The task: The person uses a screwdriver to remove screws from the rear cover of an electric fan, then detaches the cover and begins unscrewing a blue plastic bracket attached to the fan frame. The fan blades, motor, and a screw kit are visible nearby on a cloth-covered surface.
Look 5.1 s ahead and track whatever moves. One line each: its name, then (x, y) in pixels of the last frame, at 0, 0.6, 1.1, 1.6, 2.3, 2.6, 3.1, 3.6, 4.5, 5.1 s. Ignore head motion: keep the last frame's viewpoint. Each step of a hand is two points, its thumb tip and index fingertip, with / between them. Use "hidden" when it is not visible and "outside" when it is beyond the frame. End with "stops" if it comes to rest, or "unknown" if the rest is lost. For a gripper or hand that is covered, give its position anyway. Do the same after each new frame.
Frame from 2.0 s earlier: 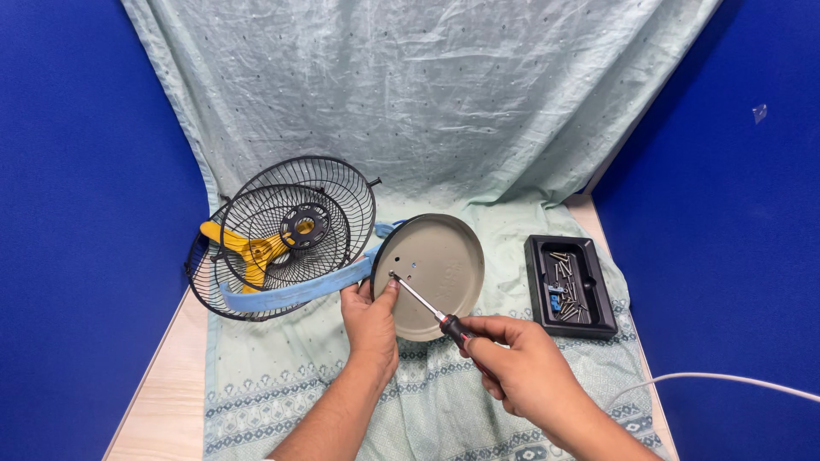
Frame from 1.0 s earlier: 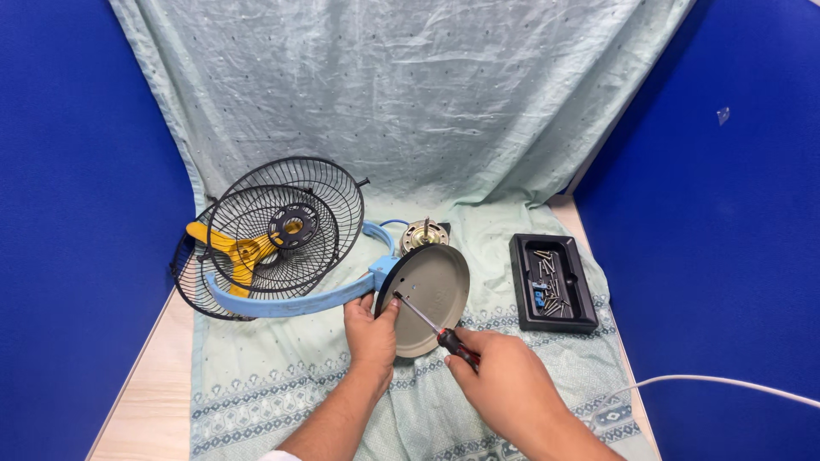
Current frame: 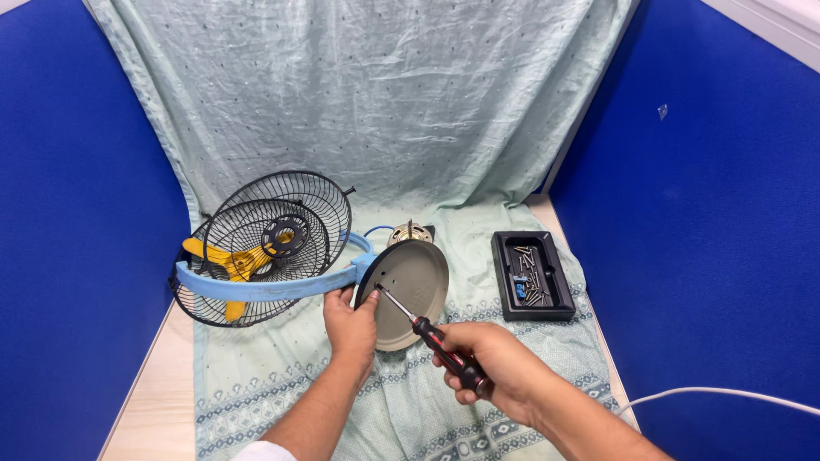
red and black screwdriver: (427, 332) (419, 328) (406, 339) (409, 335) (408, 334) (403, 333) (398, 341) (404, 347) (406, 334) (411, 334)
small dark screw: (378, 287) (373, 289) stops
right hand: (444, 340)/(441, 351) (426, 350)/(424, 341) (416, 337)/(403, 358) (433, 337)/(426, 358) (432, 337)/(424, 356) (417, 346)/(415, 365) (417, 350)/(394, 366) (424, 349)/(409, 371) (405, 351)/(412, 352) (415, 347)/(421, 343)

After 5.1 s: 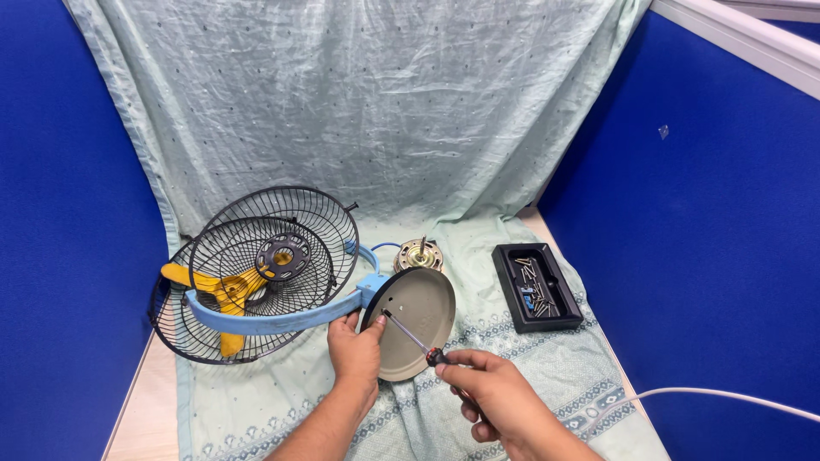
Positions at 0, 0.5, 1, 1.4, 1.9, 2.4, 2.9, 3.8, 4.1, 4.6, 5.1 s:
red and black screwdriver: (434, 357) (436, 359) (431, 357) (430, 361) (431, 364) (432, 360) (432, 354) (417, 364) stops
right hand: (441, 370)/(444, 366) (437, 375)/(441, 363) (437, 372)/(437, 369) (448, 361)/(431, 381) (450, 355)/(427, 386) (446, 346)/(440, 377) (437, 368)/(442, 364) (420, 362)/(419, 388) (421, 354)/(432, 397) (410, 371)/(430, 391) (411, 379)/(419, 384)

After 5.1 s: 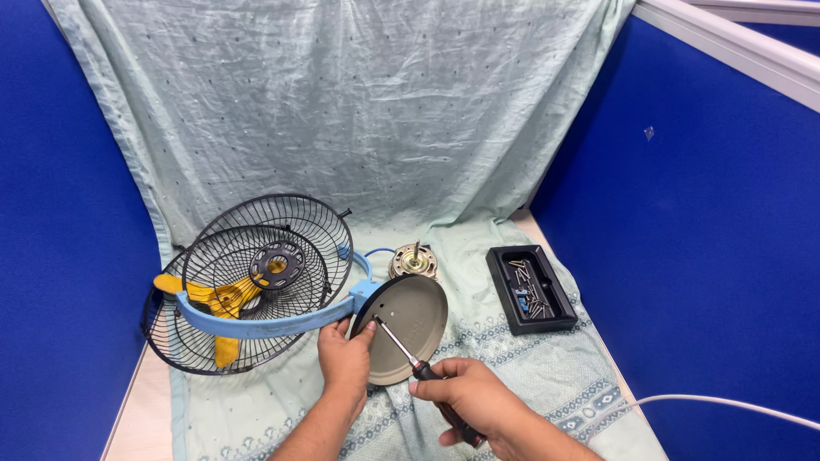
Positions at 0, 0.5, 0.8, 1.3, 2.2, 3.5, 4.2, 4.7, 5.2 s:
red and black screwdriver: (423, 371) (418, 374) (421, 373) (419, 376) (423, 382) (416, 387) (428, 347) (418, 336) (413, 331)
right hand: (413, 386)/(422, 391) (408, 387)/(410, 385) (405, 374)/(409, 395) (401, 379)/(413, 388) (425, 365)/(399, 389) (422, 373)/(404, 386) (402, 329)/(405, 335) (389, 317)/(386, 328) (384, 321)/(393, 320)

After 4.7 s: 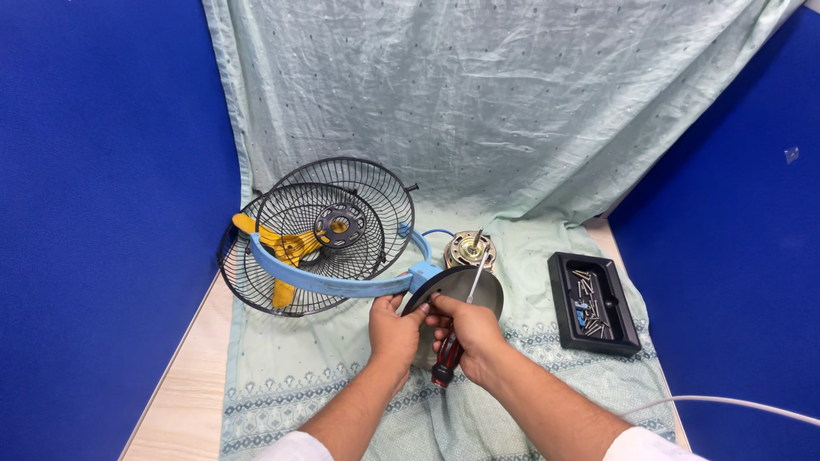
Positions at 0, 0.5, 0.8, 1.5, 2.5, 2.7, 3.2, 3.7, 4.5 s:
red and black screwdriver: (461, 321) (457, 316) (538, 328) (528, 326) (599, 309) (567, 284) (540, 307) (474, 332) (454, 271)
round grey metal cover: (451, 314) (452, 314) (451, 318) (447, 323) (559, 261) (534, 237) (528, 230) stops
curved blue plastic bracket: (419, 275) (419, 276) (416, 277) (405, 281) (400, 298) (395, 299) (397, 305) (400, 306) (410, 272)
left hand: (427, 305)/(414, 288) (426, 308)/(414, 285) (425, 307)/(409, 286) (420, 311)/(400, 283) (395, 298)/(389, 297) (391, 299)/(383, 298) (392, 309)/(384, 302) (393, 316)/(379, 300) (390, 282)/(411, 300)
right hand: (436, 296)/(431, 307) (430, 299)/(439, 300) (521, 304)/(523, 308) (500, 317)/(500, 309) (580, 284)/(586, 293) (553, 260)/(559, 270) (523, 287)/(522, 285) (458, 317)/(454, 313) (420, 295)/(421, 264)

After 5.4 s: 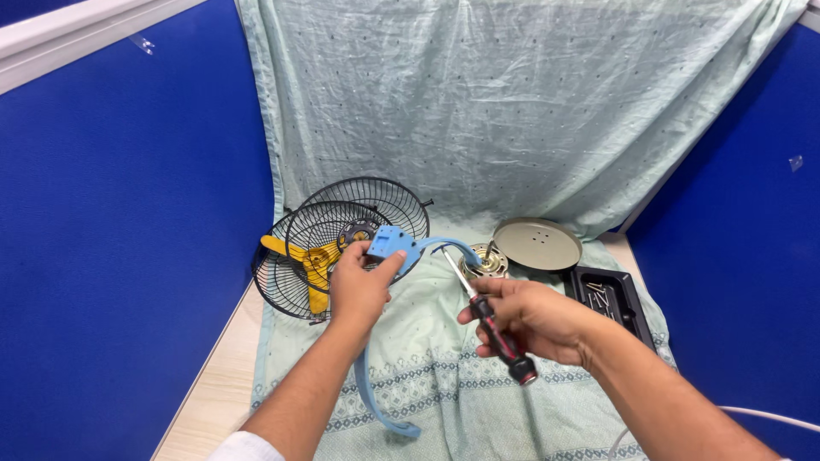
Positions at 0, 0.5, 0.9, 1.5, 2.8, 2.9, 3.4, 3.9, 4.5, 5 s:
red and black screwdriver: (484, 314) (476, 322) (482, 317) (497, 309) (482, 272) (483, 272) (474, 271) (482, 269) (505, 292) (501, 302)
curved blue plastic bracket: (395, 248) (390, 235) (407, 235) (424, 235) (419, 232) (419, 231) (418, 233) (424, 234) (441, 246) (445, 249)
left hand: (401, 255)/(386, 250) (394, 243)/(386, 229) (409, 238)/(408, 228) (426, 239)/(425, 226) (417, 231)/(420, 225) (417, 232)/(418, 224) (418, 234)/(420, 225) (426, 236)/(425, 220) (453, 249)/(440, 234) (455, 254)/(445, 238)
right hand: (488, 320)/(465, 290) (487, 327)/(468, 313) (500, 326)/(481, 314) (508, 314)/(501, 327) (495, 274)/(486, 284) (493, 274)/(485, 285) (484, 279)/(479, 289) (492, 280)/(488, 293) (512, 290)/(509, 320) (502, 315)/(500, 329)

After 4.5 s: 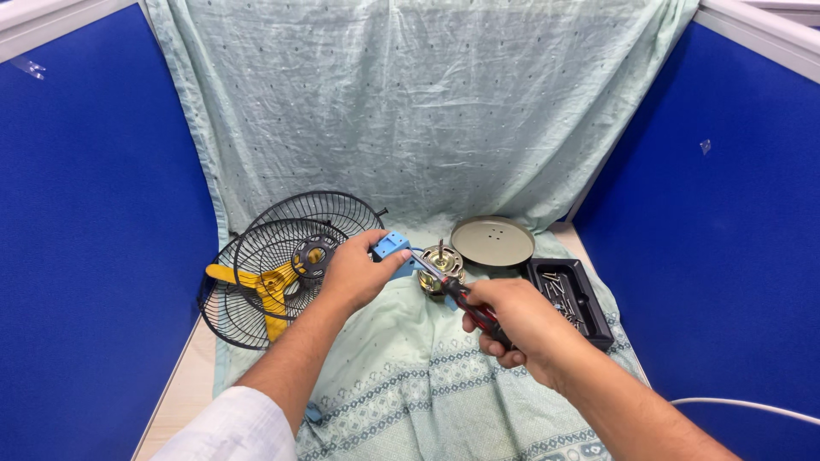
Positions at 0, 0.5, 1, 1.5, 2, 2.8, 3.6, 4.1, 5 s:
red and black screwdriver: (459, 293) (456, 303) (460, 309) (460, 306) (461, 314) (469, 319) (471, 315) (470, 318) (472, 327)
left hand: (406, 255)/(393, 241) (409, 260)/(398, 244) (407, 260)/(393, 244) (409, 264)/(398, 249) (414, 265)/(405, 252) (418, 268)/(407, 252) stops
right hand: (464, 290)/(465, 321) (458, 316)/(458, 329) (476, 312)/(456, 303) (461, 321)/(466, 328) (475, 308)/(448, 332) (488, 325)/(465, 341) (480, 333)/(477, 336) (480, 335)/(478, 340) (497, 337)/(471, 354)

